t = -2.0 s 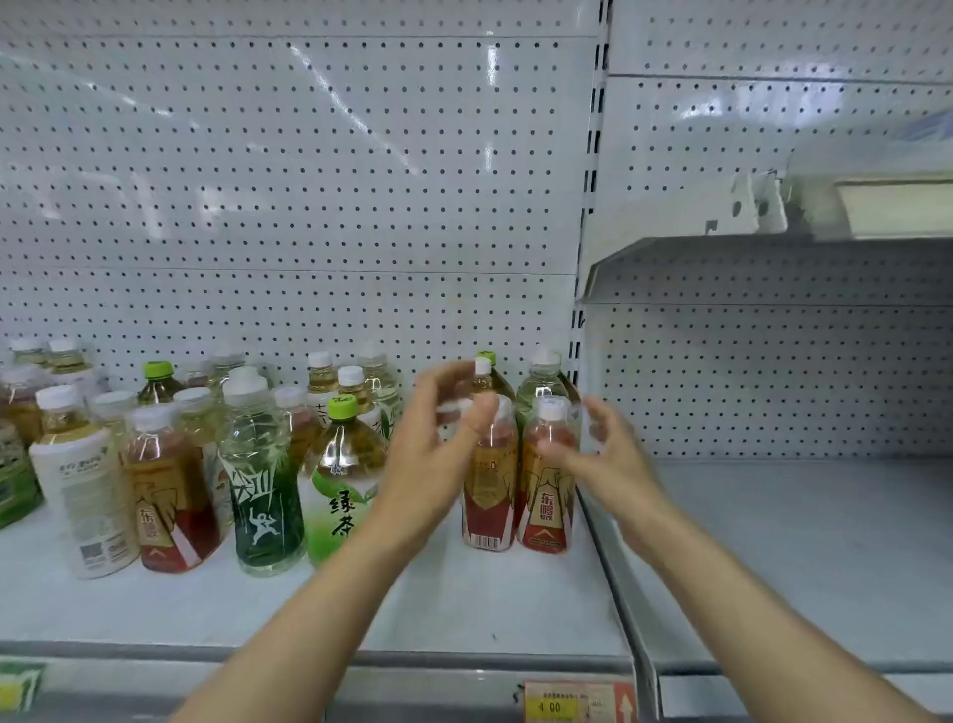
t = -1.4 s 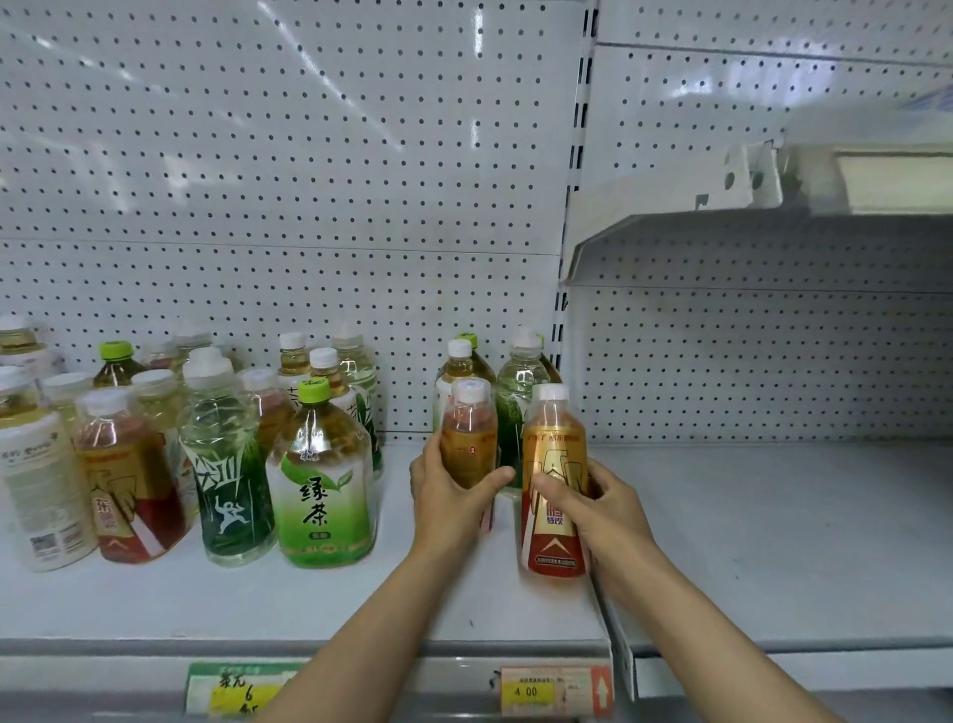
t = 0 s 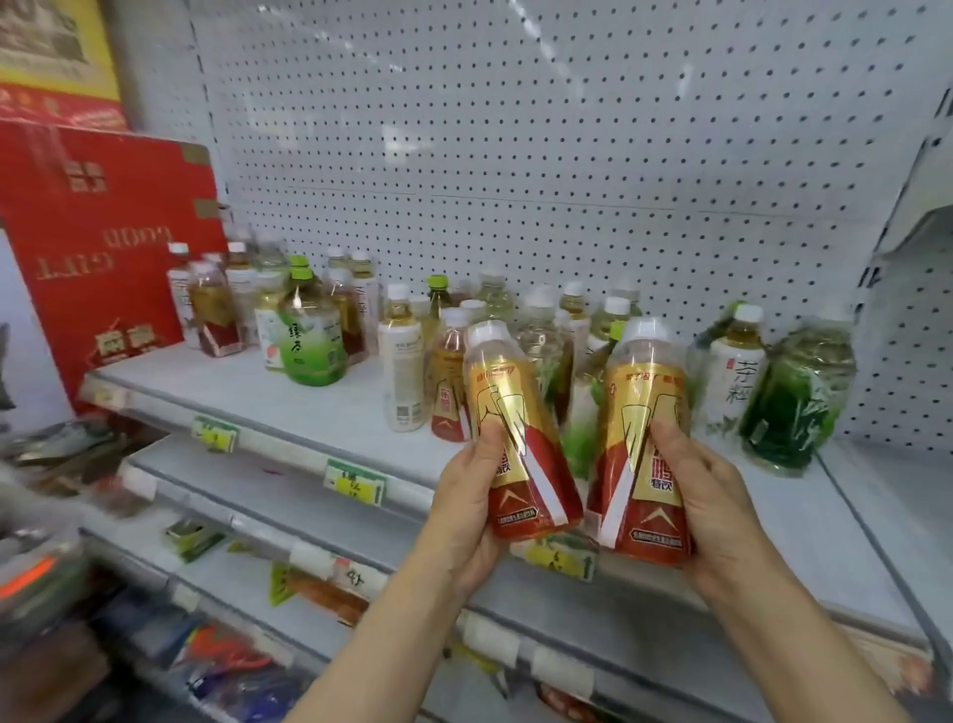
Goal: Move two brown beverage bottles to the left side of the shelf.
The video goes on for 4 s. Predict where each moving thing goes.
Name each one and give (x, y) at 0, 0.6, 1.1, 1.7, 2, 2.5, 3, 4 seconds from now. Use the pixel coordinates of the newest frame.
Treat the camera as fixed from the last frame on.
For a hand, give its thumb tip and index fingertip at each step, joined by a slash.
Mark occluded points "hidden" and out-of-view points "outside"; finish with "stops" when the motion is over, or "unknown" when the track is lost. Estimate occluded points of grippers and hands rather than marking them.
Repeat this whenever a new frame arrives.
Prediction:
brown energy drink bottle with gold and red label: (517, 435) (192, 395) (241, 354) (286, 377) (311, 366) (355, 360) (371, 351) (371, 351)
brown energy drink bottle with gold and red label: (643, 443) (273, 392) (301, 361) (358, 406) (391, 400) (418, 369) (400, 379) (348, 364)
white-label tea bottle: (402, 361) (402, 361) (402, 361) (402, 361) (402, 361) (402, 361) (402, 361) (298, 344)
left hand: (506, 422)/(527, 436) (174, 386)/(225, 397) (233, 351)/(261, 351) (279, 376)/(302, 368) (309, 366)/(321, 356) (357, 364)/(351, 347) (361, 344)/(346, 316) (319, 328)/(289, 301)
right hand: (649, 437)/(619, 434) (272, 379)/(294, 393) (300, 349)/(329, 364) (358, 397)/(393, 402) (392, 389)/(424, 398) (424, 362)/(443, 370) (399, 376)/(442, 373) (350, 374)/(399, 354)

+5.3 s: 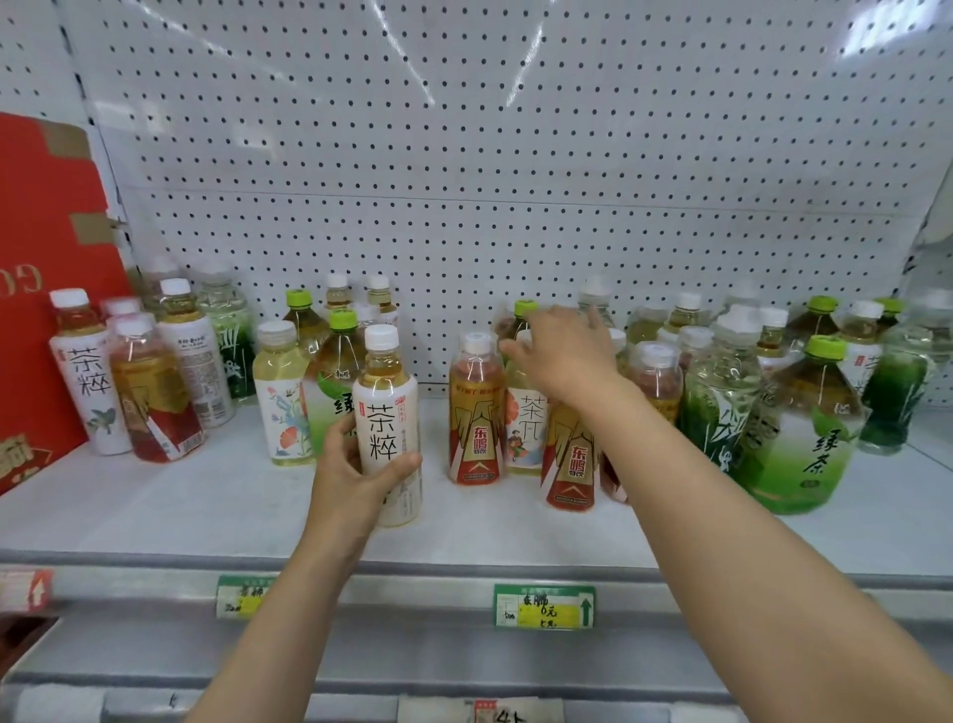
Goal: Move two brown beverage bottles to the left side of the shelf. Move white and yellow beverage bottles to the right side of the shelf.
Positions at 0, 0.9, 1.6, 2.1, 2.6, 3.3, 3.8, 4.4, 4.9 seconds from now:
white-label tea bottle: (387, 426) (389, 424) (431, 431) (658, 448) (717, 453) (715, 452) (691, 447) (751, 452) (787, 435)
yellow fruit tea bottle with grapefruit label: (524, 417) (510, 462) (559, 469) (944, 493) outside outside outside stops
large green tea bottle: (800, 428) (800, 428) (800, 428) (800, 428) (800, 428) (800, 428) (800, 428) (942, 437) outside
left hand: (418, 459)/(367, 411) (410, 466)/(372, 412) (451, 475)/(424, 428) (688, 483)/(660, 440) (770, 498)/(732, 450) (769, 500)/(730, 446) (749, 494)/(694, 439) (807, 500)/(758, 446) (844, 475)/(785, 428)
right hand: (504, 336)/(523, 325) (505, 395)/(504, 355) (555, 472)/(589, 425) (861, 473)/(840, 439) (919, 466)/(928, 419) (875, 449)/(861, 400) (798, 439)/(847, 343) outside outside

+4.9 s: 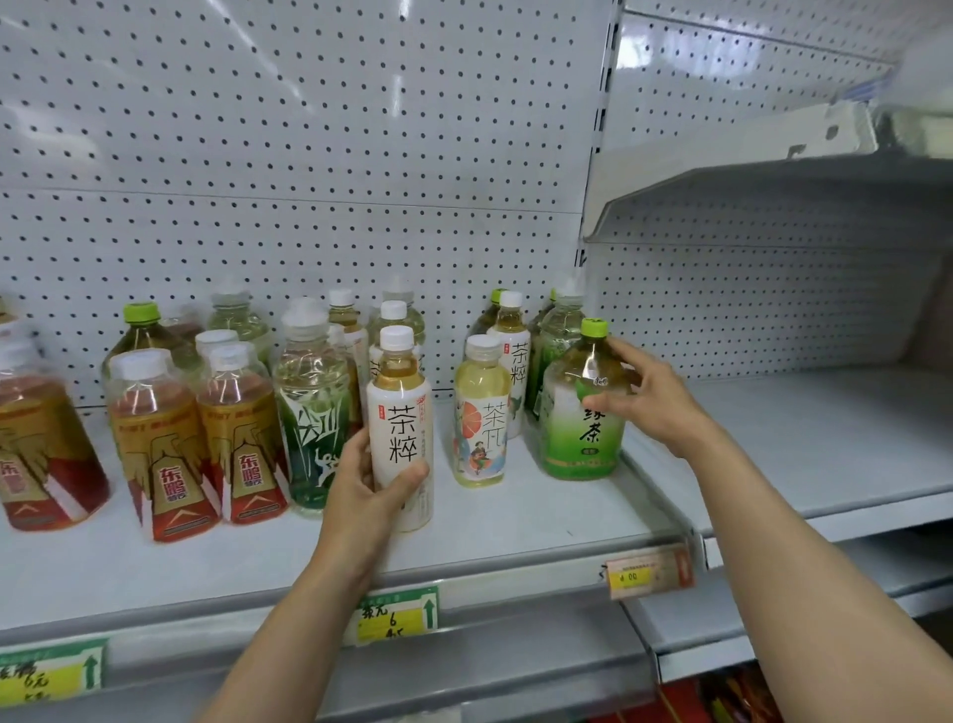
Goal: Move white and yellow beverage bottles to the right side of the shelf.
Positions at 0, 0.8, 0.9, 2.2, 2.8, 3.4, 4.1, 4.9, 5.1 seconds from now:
white-label tea bottle: (401, 429) (363, 437) (363, 436) (354, 441) (60, 425) outside outside outside outside
yellow fruit tea bottle with grapefruit label: (481, 413) (424, 419) (417, 418) (402, 410) stops
white-label tea bottle: (509, 355) (509, 355) (509, 355) (488, 421) (286, 395) outside outside outside outside
left hand: (424, 466)/(389, 422) (392, 486)/(343, 433) (392, 486)/(343, 432) (397, 490)/(348, 438) (149, 444)/(174, 415) outside outside outside outside
right hand: (584, 411)/(599, 342) (405, 448)/(444, 383) (410, 412)/(447, 370) (468, 482)/(486, 423) (268, 433)/(294, 401) outside outside outside outside

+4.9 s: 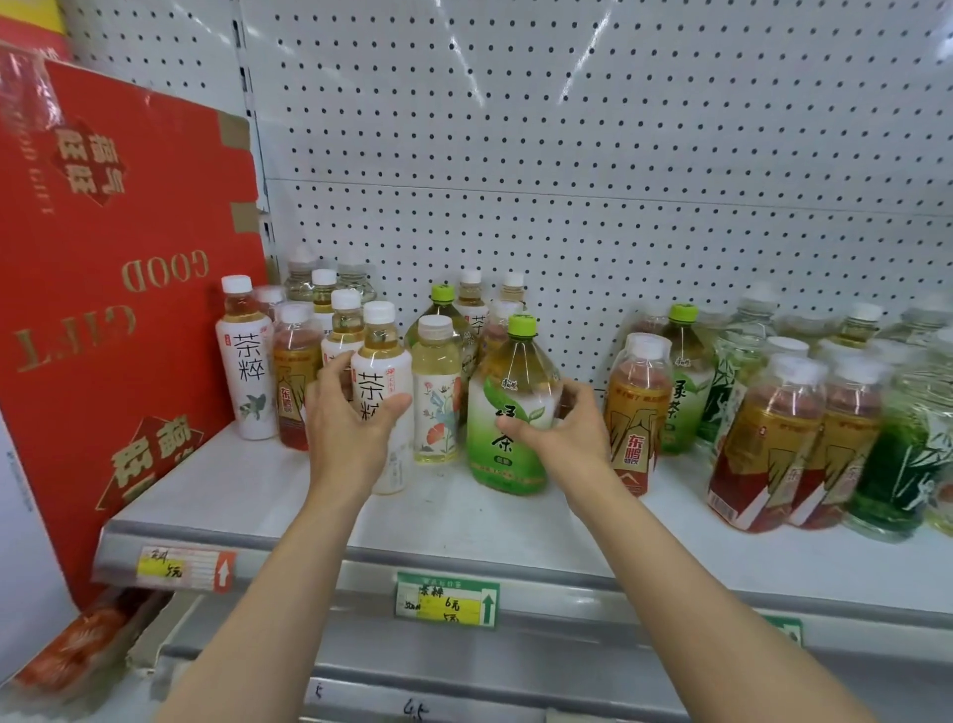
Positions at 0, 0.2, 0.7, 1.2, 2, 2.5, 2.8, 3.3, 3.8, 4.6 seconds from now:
large green tea bottle: (515, 407) (540, 428) (592, 439) (601, 439) outside outside outside outside stops
yellow fruit tea bottle with floral label: (436, 391) (436, 391) (462, 350) (494, 430) (848, 454) outside (937, 498) outside (951, 502) (923, 497)
left hand: (405, 394)/(351, 351) (450, 378)/(396, 329) (464, 328)/(454, 297) (532, 386)/(501, 352) outside/(909, 402) outside outside outside outside outside/(920, 446)
right hand: (494, 421)/(553, 383) (515, 445)/(580, 400) (561, 464)/(618, 410) (567, 481)/(612, 422) outside outside outside outside outside (940, 396)/outside

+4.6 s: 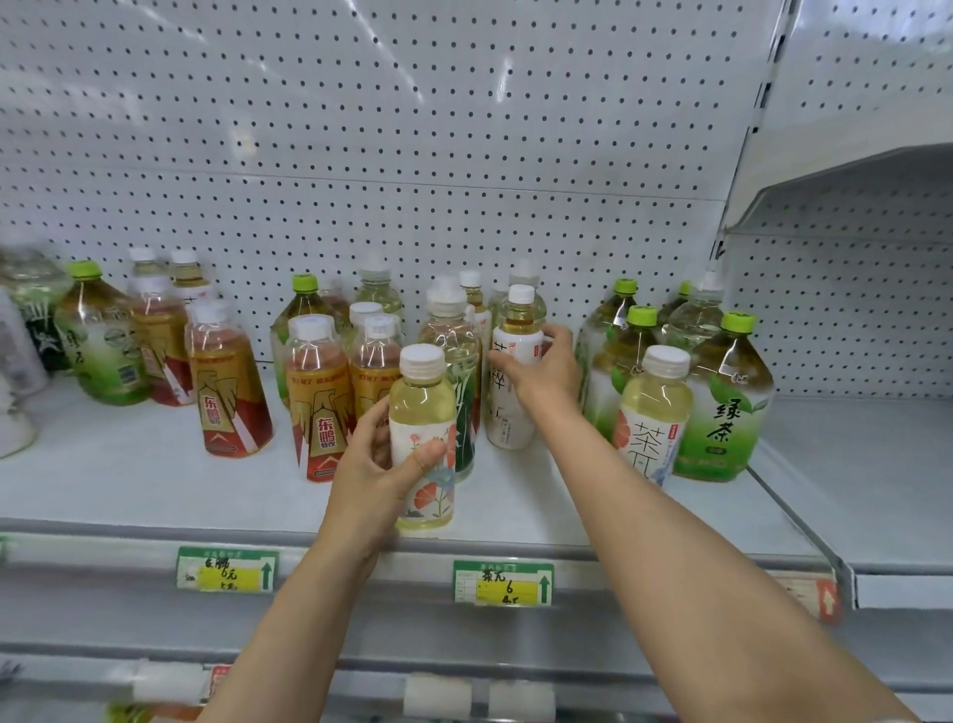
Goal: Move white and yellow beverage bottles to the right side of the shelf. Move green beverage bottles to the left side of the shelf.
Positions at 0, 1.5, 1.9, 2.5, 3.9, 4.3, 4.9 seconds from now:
yellow fruit tea bottle with floral label: (423, 438) (533, 359) stops
white-label tea bottle: (515, 368) (580, 423) (535, 409) (519, 392) (449, 367) stops
clear sports drink bottle with green label: (451, 358) (450, 380) (390, 392) (301, 403) (201, 397) (241, 395) (240, 398)
brown energy drink bottle with gold and red label: hidden hidden (454, 376) (454, 376) (335, 425) stops
white-label tea bottle: (474, 310) (474, 310) (474, 310) (474, 310) (474, 310) (474, 310) (453, 351)
left hand: (441, 446)/(406, 392) (485, 351)/(419, 292) (426, 352)/(356, 313) (337, 365)/(280, 309) (214, 374)/(185, 313) (252, 374)/(220, 309) (258, 378)/(214, 314)
right hand: (486, 350)/(537, 326) (572, 398)/(606, 360) (526, 382)/(562, 348) (525, 382)/(564, 339) (278, 408)/(342, 353) (451, 322)/(503, 319) (436, 340)/(481, 323)

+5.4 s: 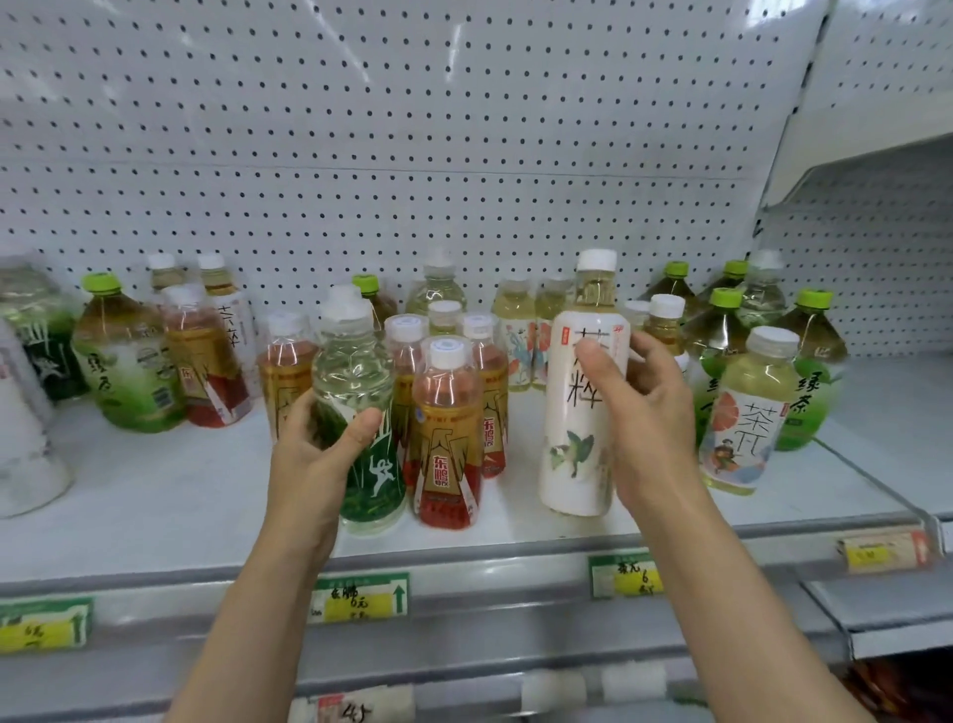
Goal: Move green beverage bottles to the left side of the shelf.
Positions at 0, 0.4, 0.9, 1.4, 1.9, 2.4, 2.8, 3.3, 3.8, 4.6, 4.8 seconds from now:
white-label tea bottle: (18, 440) (18, 440) (18, 440) (18, 440) (18, 440) (108, 402) (98, 396) stops
clear sports drink bottle with green label: (359, 413) (315, 421) (89, 462) outside outside outside outside outside outside outside outside
white-label tea bottle: (584, 388) (497, 415) (270, 414) (76, 398) outside stops
left hand: (378, 413)/(354, 384) (322, 397)/(323, 379) (99, 419)/(128, 412) outside outside outside outside outside outside outside outside
right hand: (580, 345)/(604, 326) (514, 355)/(511, 342) (260, 352)/(291, 342) (73, 373)/(137, 343) outside/(82, 317) (53, 425)/(119, 374) outside (4, 387)/(72, 328) outside outside outside

